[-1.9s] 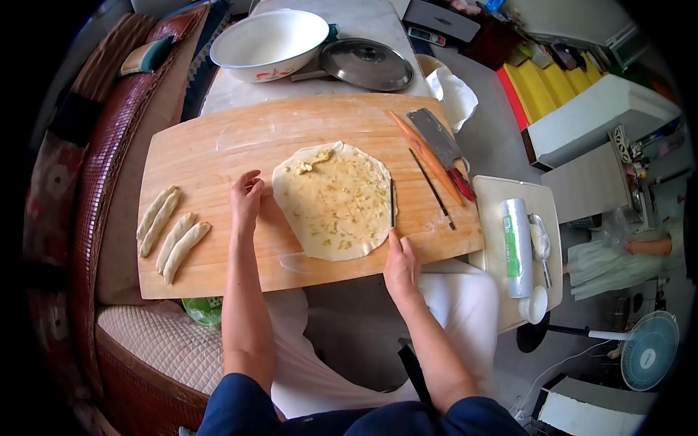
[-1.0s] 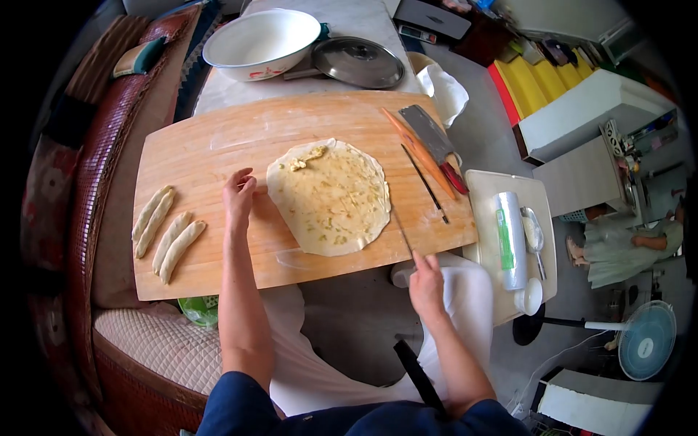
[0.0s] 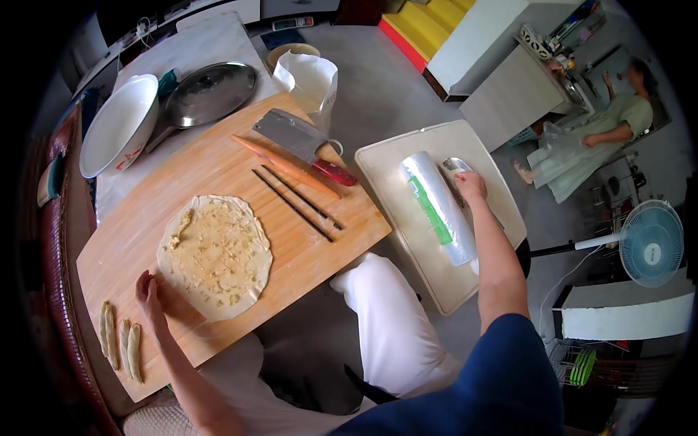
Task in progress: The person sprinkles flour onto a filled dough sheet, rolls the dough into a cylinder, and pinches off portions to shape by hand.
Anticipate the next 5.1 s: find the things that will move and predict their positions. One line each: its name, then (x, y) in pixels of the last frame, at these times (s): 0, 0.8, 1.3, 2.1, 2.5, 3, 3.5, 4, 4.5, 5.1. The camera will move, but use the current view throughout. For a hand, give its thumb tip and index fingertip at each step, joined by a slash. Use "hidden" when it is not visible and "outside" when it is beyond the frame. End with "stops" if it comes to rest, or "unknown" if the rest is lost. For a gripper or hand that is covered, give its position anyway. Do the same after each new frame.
right hand: (457, 178)/(457, 176) (452, 169)/(449, 165) (196, 230)/(194, 227) (174, 222)/(170, 219) (186, 238)/(182, 235) (205, 216)/(203, 212) (186, 247)/(183, 243) (178, 259)/(174, 260) (207, 234)/(205, 234) (224, 235)/(219, 233)

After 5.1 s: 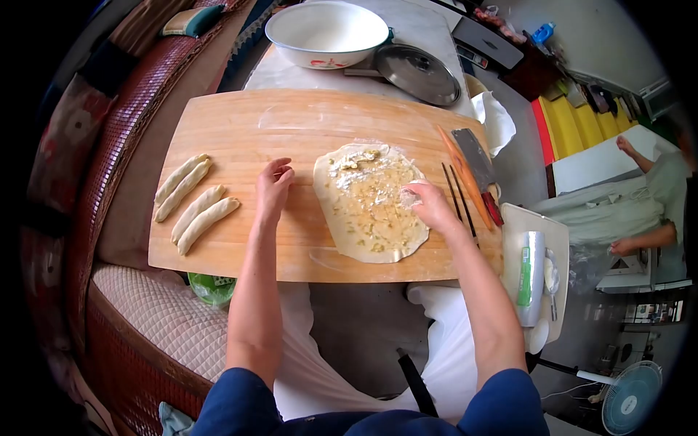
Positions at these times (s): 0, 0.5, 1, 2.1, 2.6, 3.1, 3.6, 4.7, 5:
left hand: (291, 170)/(290, 159) (295, 167)/(292, 157) (293, 161)/(290, 150) (316, 174)/(312, 162) (298, 166)/(293, 154) (289, 166)/(287, 154) (291, 164)/(288, 153) (300, 163)/(296, 152) (320, 166)/(317, 154)
right hand: (412, 196)/(407, 190) (402, 197)/(397, 185) (543, 251)/(544, 246) (513, 226)/(510, 221) (403, 221)/(397, 216) (411, 206)/(406, 201) (379, 178)/(376, 176) (403, 169)/(402, 163) (404, 179)/(408, 179)

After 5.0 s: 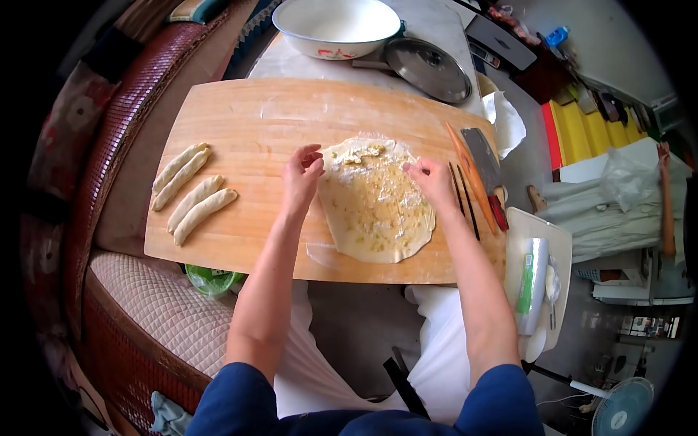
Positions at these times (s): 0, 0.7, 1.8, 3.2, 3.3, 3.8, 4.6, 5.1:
left hand: (321, 160)/(319, 146) (321, 155)/(320, 141) (320, 154)/(319, 138) (323, 158)/(326, 142) (328, 157)/(329, 143) (331, 159)/(333, 152) (341, 154)/(344, 149) (341, 153)/(344, 145)
right hand: (409, 177)/(413, 178) (408, 165)/(408, 164) (381, 149)/(383, 148) (376, 140)/(373, 135) (375, 142)/(373, 137) (387, 149)/(385, 146) (376, 153)/(375, 141) (375, 143)/(374, 137)

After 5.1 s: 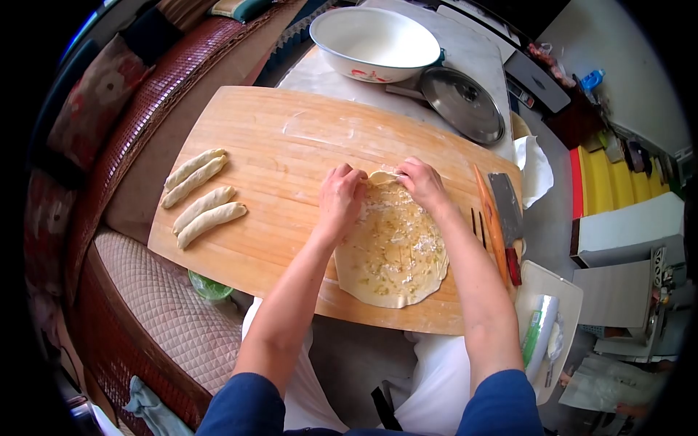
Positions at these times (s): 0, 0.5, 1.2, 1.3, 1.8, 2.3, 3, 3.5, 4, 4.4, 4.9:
left hand: (360, 186)/(364, 178) (358, 194)/(360, 191) (360, 194)/(360, 186) (360, 193)/(361, 186) (362, 194)/(365, 183) (358, 186)/(360, 184) (355, 198)/(358, 188) (355, 198)/(355, 196) (355, 196)/(356, 191) (354, 200)/(356, 198) (349, 195)/(350, 191)
right hand: (398, 179)/(397, 173) (404, 186)/(403, 182) (399, 179)/(399, 177) (399, 176)/(399, 175) (403, 187)/(402, 179) (404, 182)/(405, 179) (410, 193)/(410, 186) (420, 197)/(419, 193) (416, 192)/(415, 185) (425, 199)/(425, 196) (423, 194)/(422, 187)

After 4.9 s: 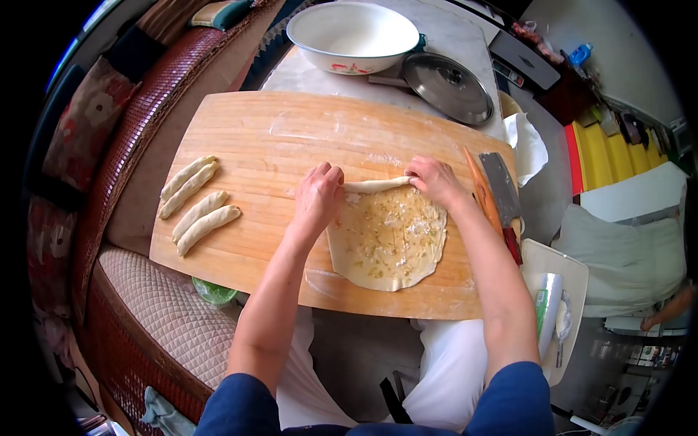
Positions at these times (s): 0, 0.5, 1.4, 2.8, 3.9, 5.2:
filled dough sheet: (386, 232) (387, 234) (388, 236) (394, 240) (398, 242) (391, 238)
left hand: (338, 187)/(338, 183) (341, 190)/(340, 186) (343, 200)/(348, 192) (349, 225)/(351, 220) (347, 236)/(350, 231) (342, 233)/(339, 223)
right hand: (411, 180)/(410, 173) (416, 188)/(413, 180) (425, 197)/(419, 187) (441, 211)/(439, 209) (449, 226)/(448, 222) (438, 236)/(447, 225)

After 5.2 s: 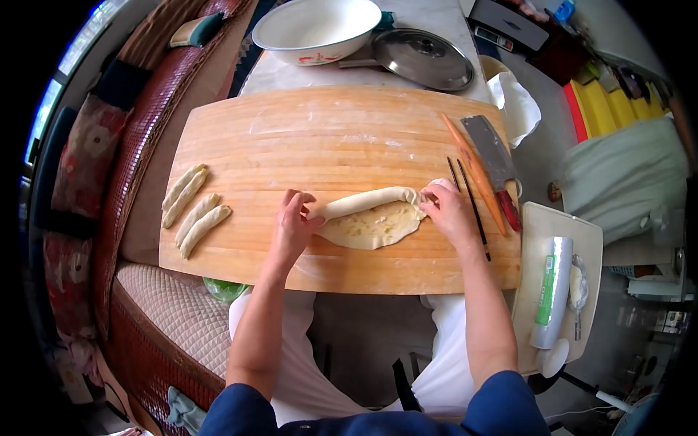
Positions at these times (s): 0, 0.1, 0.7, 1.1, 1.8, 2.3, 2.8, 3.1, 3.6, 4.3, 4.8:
filled dough sheet: (369, 214) (370, 214) (370, 214) (372, 213) (374, 218) (374, 217) (373, 216) (373, 215) (376, 215) (372, 226) (357, 228)
left hand: (320, 215)/(315, 206) (319, 221)/(315, 210) (316, 221)/(314, 213) (332, 211)/(329, 197) (339, 233)/(335, 214) (339, 227)/(337, 207) (321, 225)/(323, 213) (316, 228)/(315, 213) (352, 220)/(352, 203) (348, 234)/(351, 218) (320, 246)/(318, 223)
right hand: (421, 207)/(427, 194) (421, 207)/(429, 193) (422, 211)/(428, 205) (411, 206)/(417, 196) (408, 220)/(417, 206) (410, 219)/(415, 203) (420, 215)/(422, 202) (427, 218)/(426, 201) (399, 218)/(400, 202) (399, 234)/(396, 215) (396, 237)/(393, 217)

